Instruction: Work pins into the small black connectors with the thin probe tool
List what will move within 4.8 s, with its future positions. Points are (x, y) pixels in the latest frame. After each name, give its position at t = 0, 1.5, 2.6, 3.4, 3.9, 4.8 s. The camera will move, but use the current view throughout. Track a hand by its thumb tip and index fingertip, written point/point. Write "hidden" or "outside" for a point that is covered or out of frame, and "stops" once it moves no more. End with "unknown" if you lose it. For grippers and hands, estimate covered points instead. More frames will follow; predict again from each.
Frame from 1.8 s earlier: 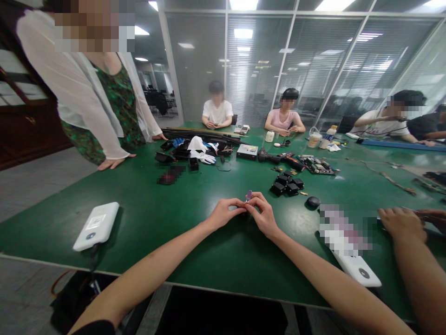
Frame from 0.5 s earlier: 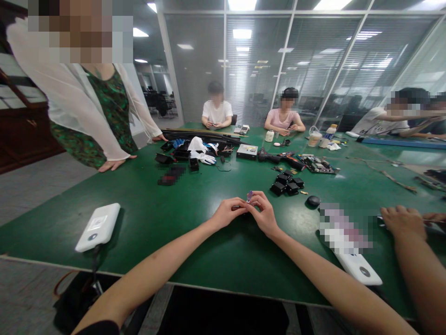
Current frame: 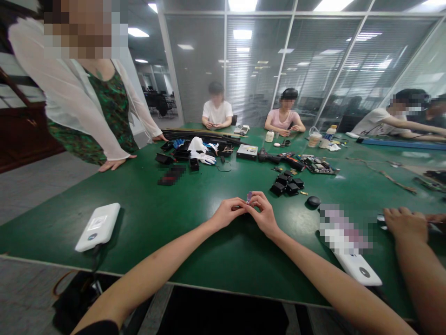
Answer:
thin probe tool with purple handle: (249, 197) (249, 198) (238, 189) (243, 194) (247, 197) (248, 200)
left hand: (249, 210)/(249, 210) (248, 209)/(249, 210) (243, 201)/(242, 201) (246, 206)/(245, 207) (249, 208)/(247, 208) (249, 210)/(248, 210)

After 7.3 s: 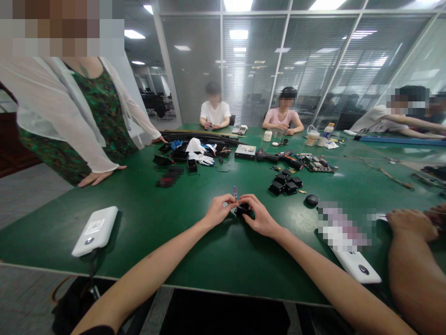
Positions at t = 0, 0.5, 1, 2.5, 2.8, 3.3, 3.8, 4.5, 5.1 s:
thin probe tool with purple handle: (236, 195) (232, 192) (229, 190) (226, 189) (224, 192) (228, 190) (231, 190) (233, 193) (234, 194)
right hand: (246, 214)/(240, 205) (243, 214)/(241, 209) (239, 210)/(240, 207) (245, 206)/(245, 206) (246, 205)/(247, 206) (244, 205)/(244, 205) (241, 205)/(243, 205) (249, 198)/(244, 200) (248, 199)/(244, 201)

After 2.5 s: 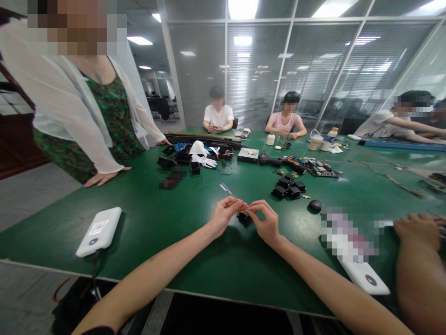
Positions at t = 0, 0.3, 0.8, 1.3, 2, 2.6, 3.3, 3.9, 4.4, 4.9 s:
thin probe tool with purple handle: (230, 193) (228, 195) (231, 194) (235, 193) (237, 196) (238, 198) (231, 194) stops
right hand: (249, 210)/(249, 210) (250, 209)/(250, 210) (247, 209)/(248, 209) (244, 209)/(246, 209) (253, 202)/(247, 204) (252, 203)/(247, 205) (244, 209)/(246, 210) stops

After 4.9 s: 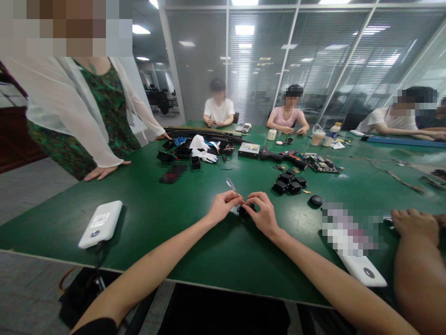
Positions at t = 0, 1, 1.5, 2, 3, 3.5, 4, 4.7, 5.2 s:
right hand: (245, 205)/(246, 205) (247, 204)/(246, 204) (247, 203)/(247, 203) (247, 205)/(245, 204) (248, 204)/(247, 204) (250, 202)/(243, 196) stops

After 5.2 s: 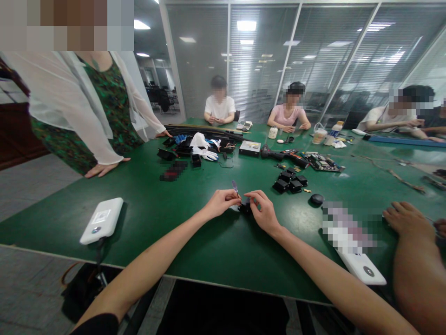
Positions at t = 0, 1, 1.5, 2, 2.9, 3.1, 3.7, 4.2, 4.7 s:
thin probe tool with purple handle: (236, 190) (237, 191) (242, 193) (247, 191) (247, 190) (248, 189) (246, 191) (245, 193) hidden
right hand: (252, 201)/(245, 196) (252, 208)/(242, 196) (252, 207)/(243, 198) (249, 194)/(247, 187) (243, 189)/(252, 187) (247, 187)/(249, 188) (244, 188)/(245, 188) (242, 188)/(238, 185) (259, 170)/(249, 167)

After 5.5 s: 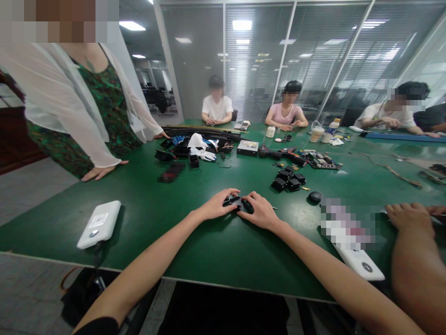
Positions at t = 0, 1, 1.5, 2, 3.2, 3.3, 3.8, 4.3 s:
black connector block with metal parts: (245, 206) (240, 203) (239, 202) (237, 201) (233, 208) (229, 211) (217, 214) (216, 213)
black plastic cover piece: (229, 200) (223, 195) (225, 198) (225, 198) (225, 209) (220, 212) (207, 212) (213, 201)
left hand: (237, 208)/(240, 192) (225, 198)/(230, 186) (228, 202)/(233, 190) (223, 201)/(232, 188) (230, 212)/(239, 202) (224, 215)/(236, 205) (205, 217)/(221, 211) (210, 206)/(219, 194)
right hand: (240, 212)/(241, 201) (243, 209)/(244, 198) (243, 208)/(244, 197) (242, 208)/(244, 197) (251, 203)/(251, 194) (251, 204)/(248, 195) (238, 213)/(230, 208) (235, 208)/(227, 203)

